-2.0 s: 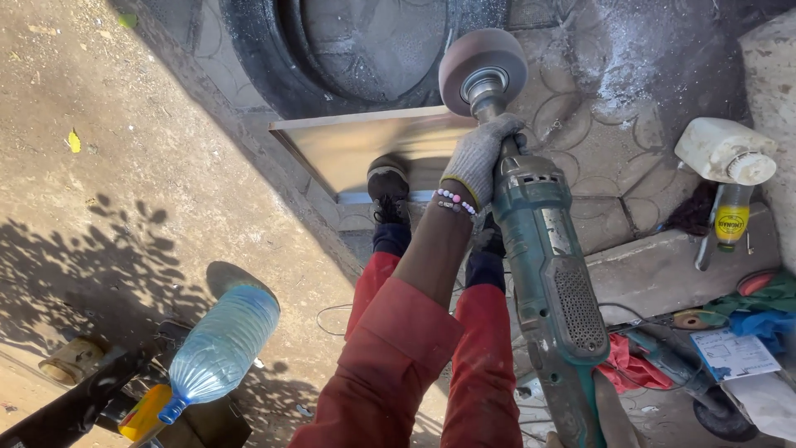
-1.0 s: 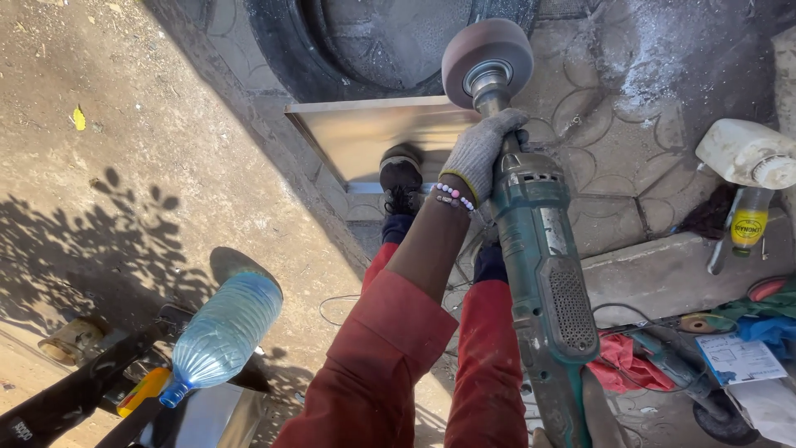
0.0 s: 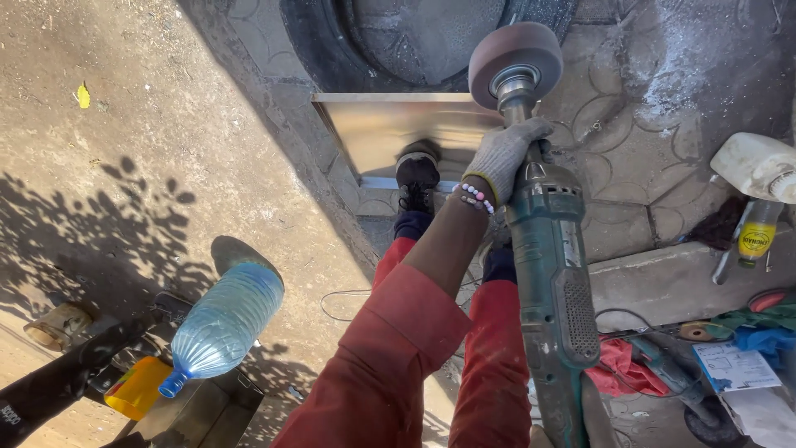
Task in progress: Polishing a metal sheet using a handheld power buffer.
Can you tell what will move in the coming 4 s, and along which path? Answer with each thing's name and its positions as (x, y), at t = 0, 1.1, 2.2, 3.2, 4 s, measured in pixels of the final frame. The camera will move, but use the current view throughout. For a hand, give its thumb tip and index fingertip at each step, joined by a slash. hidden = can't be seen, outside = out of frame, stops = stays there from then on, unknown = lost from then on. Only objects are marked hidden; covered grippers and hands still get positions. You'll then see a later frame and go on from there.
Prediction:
teal power buffer: (547, 239) (573, 249) (423, 227) (340, 207) (438, 225)
left hand: (550, 125)/(545, 127) (600, 137)/(574, 143) (423, 127)/(423, 131) (332, 117)/(331, 122) (444, 125)/(446, 136)
right hand: (525, 420)/(578, 371) (538, 428)/(598, 377) (411, 410)/(459, 346) (351, 374)/(391, 314) (418, 425)/(437, 380)

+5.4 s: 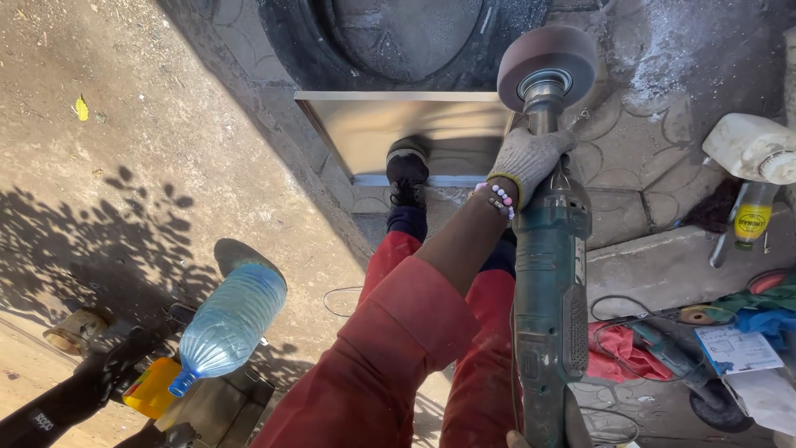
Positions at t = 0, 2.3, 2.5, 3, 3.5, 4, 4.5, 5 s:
teal power buffer: (551, 249) (456, 226) (368, 209) (386, 219) (350, 210) (454, 227) (587, 292) (478, 315)
left hand: (572, 140)/(560, 138) (451, 119)/(447, 125) (351, 114)/(353, 120) (370, 119)/(374, 125) (340, 115)/(340, 122) (450, 120)/(448, 127) (618, 199)/(595, 196) (432, 236)/(434, 231)
right hand: (510, 430)/(567, 378) (453, 411)/(507, 344) (386, 382)/(425, 315) (389, 398)/(428, 323) (355, 389)/(403, 318) (458, 403)/(501, 328) (586, 424)/(623, 380) (576, 194)/(603, 162)

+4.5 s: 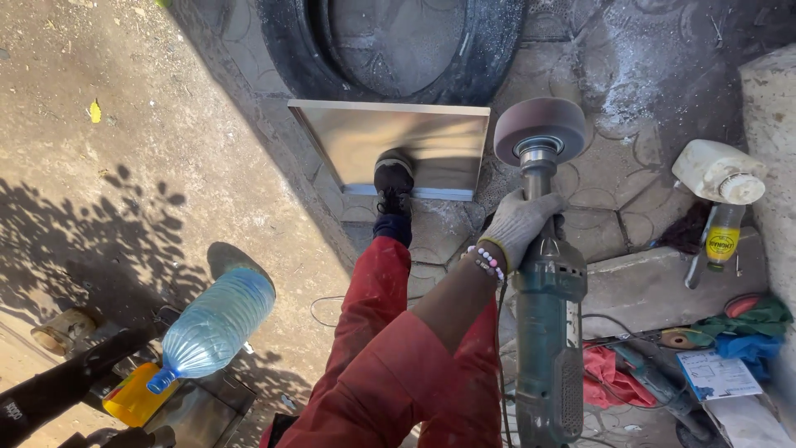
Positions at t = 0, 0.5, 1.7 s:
teal power buffer: (547, 292) (446, 311) (413, 307)
shiny metal sheet: (398, 144) (398, 144) (344, 145)
left hand: (575, 207)/(559, 206) (407, 235)/(410, 231) (370, 268)/(372, 273)
right hand: (541, 416)/(579, 378) (537, 200)/(564, 174) (372, 102)/(384, 114)

